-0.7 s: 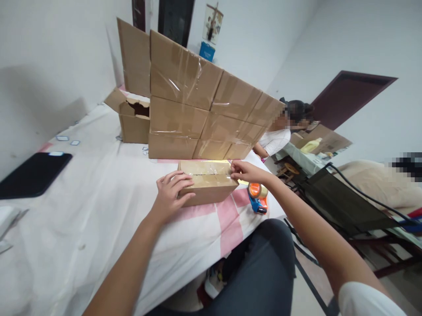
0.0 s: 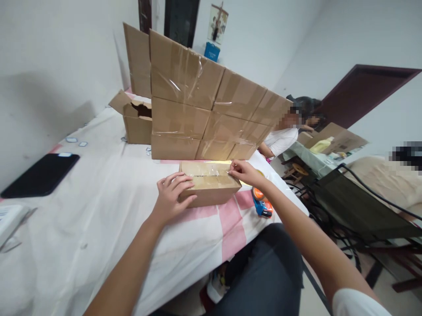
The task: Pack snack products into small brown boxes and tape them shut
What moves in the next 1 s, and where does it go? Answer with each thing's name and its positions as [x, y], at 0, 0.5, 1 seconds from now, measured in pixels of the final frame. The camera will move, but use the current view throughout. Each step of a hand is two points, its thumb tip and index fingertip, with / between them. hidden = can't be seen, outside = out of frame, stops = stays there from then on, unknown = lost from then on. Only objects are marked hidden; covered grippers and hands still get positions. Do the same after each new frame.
left hand: [194, 194]/[193, 186] [194, 192]/[194, 187] [236, 193]/[239, 181]

